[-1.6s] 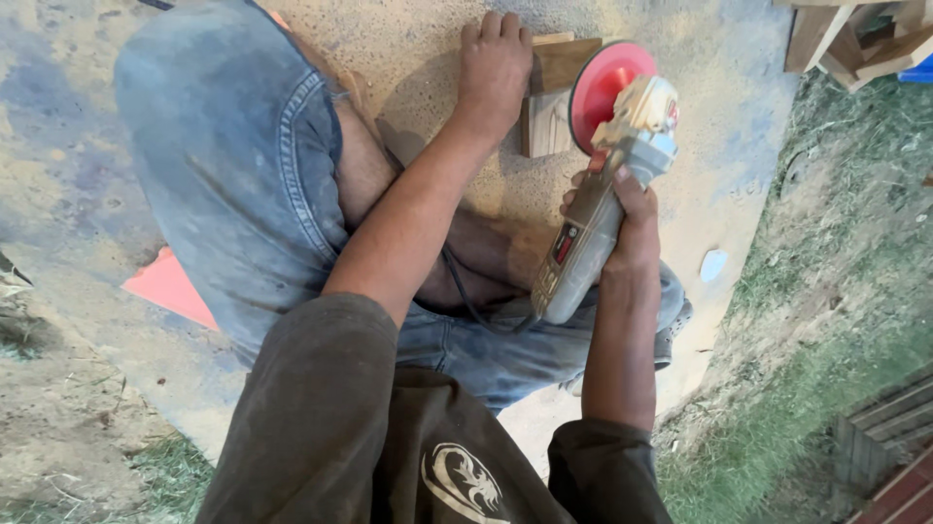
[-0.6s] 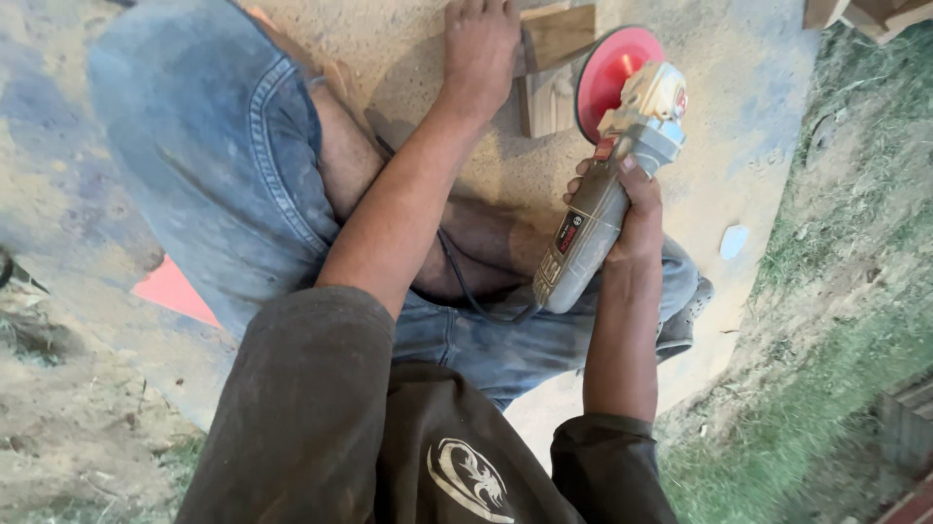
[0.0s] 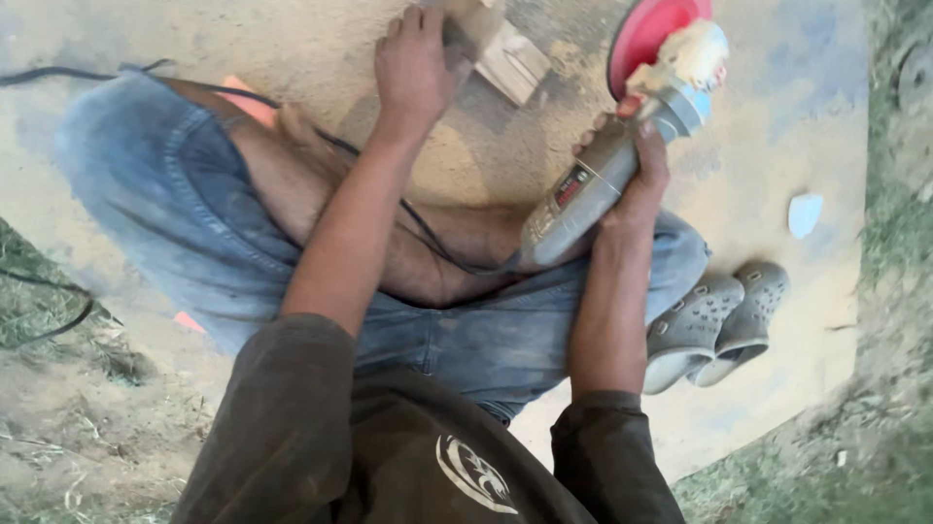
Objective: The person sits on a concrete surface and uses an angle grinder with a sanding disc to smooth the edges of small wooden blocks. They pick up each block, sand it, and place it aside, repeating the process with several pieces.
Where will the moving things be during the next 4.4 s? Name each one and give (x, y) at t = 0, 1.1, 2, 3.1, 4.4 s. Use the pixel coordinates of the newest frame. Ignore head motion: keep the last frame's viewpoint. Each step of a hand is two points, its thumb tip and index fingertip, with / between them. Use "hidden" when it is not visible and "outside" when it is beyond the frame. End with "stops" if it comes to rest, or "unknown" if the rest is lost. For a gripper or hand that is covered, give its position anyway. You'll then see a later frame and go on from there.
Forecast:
angle grinder with red sanding disc: (630, 138) (610, 130) (594, 104) (576, 140) (570, 144)
angled wooden block piece: (488, 41) (451, 36) (445, 34) hidden hidden
left hand: (463, 56)/(436, 11) (418, 166)/(393, 107) outside outside (388, 33)/outside
right hand: (652, 128)/(626, 110) (633, 112)/(604, 99) (610, 83)/(595, 70) (586, 120)/(575, 105) (572, 137)/(560, 121)

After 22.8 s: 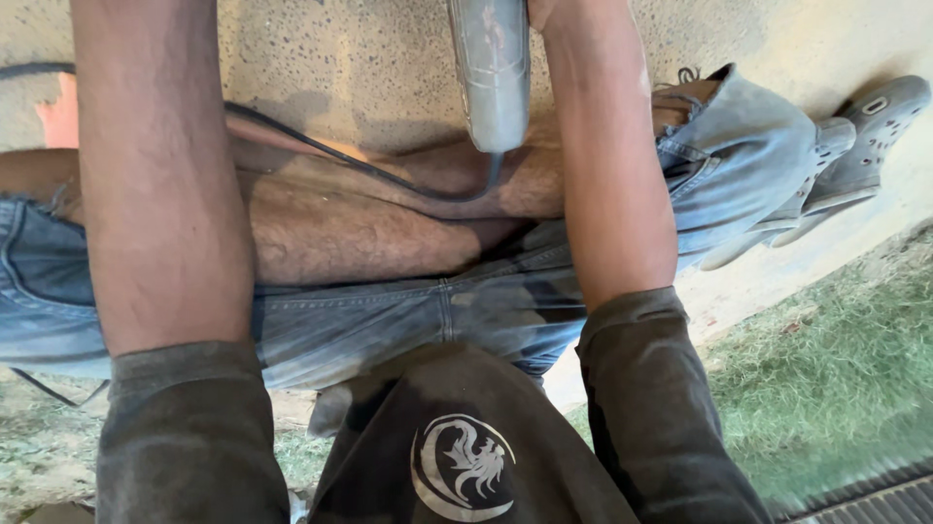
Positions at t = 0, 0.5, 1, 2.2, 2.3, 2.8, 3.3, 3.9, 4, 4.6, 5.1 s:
angle grinder with red sanding disc: hidden hidden (534, 9) outside outside outside outside outside outside outside outside

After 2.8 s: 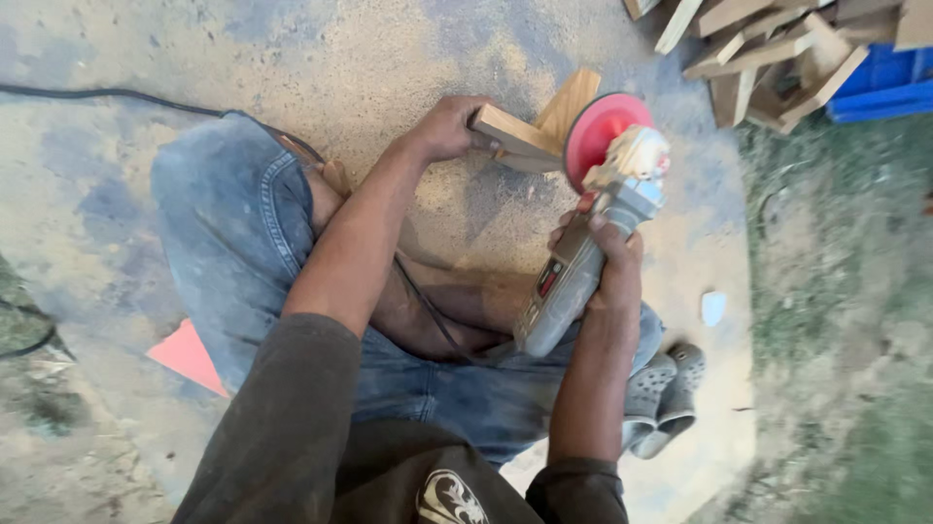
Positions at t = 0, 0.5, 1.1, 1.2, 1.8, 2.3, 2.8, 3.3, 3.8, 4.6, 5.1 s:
angle grinder with red sanding disc: (595, 226) (590, 210) (589, 215) (584, 213) (599, 223) (610, 241) (628, 265) (613, 252) (620, 257) (613, 212) (541, 199)
angled wooden block piece: (539, 131) (547, 122) (549, 122) (546, 122) (551, 124) (556, 129) (557, 140) (547, 138) (558, 134) (516, 91) (454, 80)
left hand: (503, 147)/(513, 120) (545, 157)/(542, 132) (542, 159)/(544, 138) (533, 159)/(543, 130) (546, 162)/(546, 131) (550, 163)/(557, 131) (522, 162)/(529, 139) (509, 157)/(517, 137) (538, 156)/(545, 129) (492, 108)/(463, 75) (497, 255)/(506, 227)
right hand: (595, 222)/(587, 203) (585, 202)/(572, 190) (586, 206)/(573, 196) (580, 202)/(566, 193) (604, 211)/(590, 204) (608, 224)/(595, 215) (637, 248)/(622, 241) (616, 247)/(603, 232) (631, 242)/(613, 231) (621, 208)/(615, 190) (562, 213)/(534, 181)

